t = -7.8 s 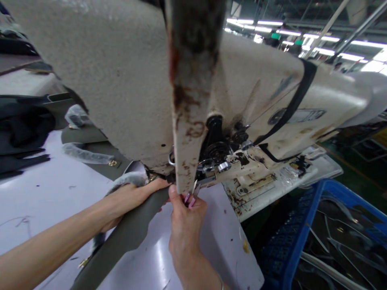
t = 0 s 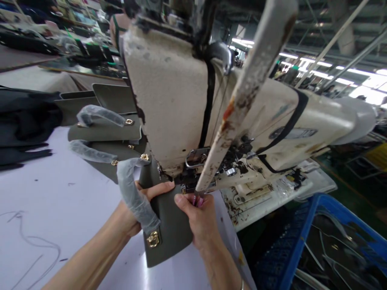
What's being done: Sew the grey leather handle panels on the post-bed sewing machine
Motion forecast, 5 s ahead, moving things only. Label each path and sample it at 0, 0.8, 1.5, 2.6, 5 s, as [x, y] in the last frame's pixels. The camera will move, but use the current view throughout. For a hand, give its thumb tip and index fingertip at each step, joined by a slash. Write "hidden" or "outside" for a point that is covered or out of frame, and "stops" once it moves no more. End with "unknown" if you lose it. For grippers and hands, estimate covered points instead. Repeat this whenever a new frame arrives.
grey leather panel with wrapped handle: [160, 209] [161, 207] [162, 203] [162, 198] [150, 176]
pink thread snips: [198, 199] [198, 197] [213, 191] [214, 193] [192, 207]
right hand: [176, 196]/[179, 209] [177, 194]/[183, 208] [194, 195]/[204, 206] [191, 193]/[201, 203] [176, 197]/[185, 219]

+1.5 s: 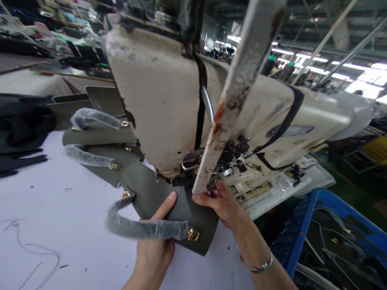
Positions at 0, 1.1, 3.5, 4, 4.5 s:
grey leather panel with wrapped handle: [162, 205] [161, 200] [149, 179] [144, 171] [122, 167]
pink thread snips: [212, 191] [214, 193] [192, 208] [186, 204] [187, 204]
right hand: [193, 196]/[204, 206] [191, 194]/[202, 203] [176, 199]/[186, 220] [176, 190]/[173, 215] [177, 190]/[180, 211]

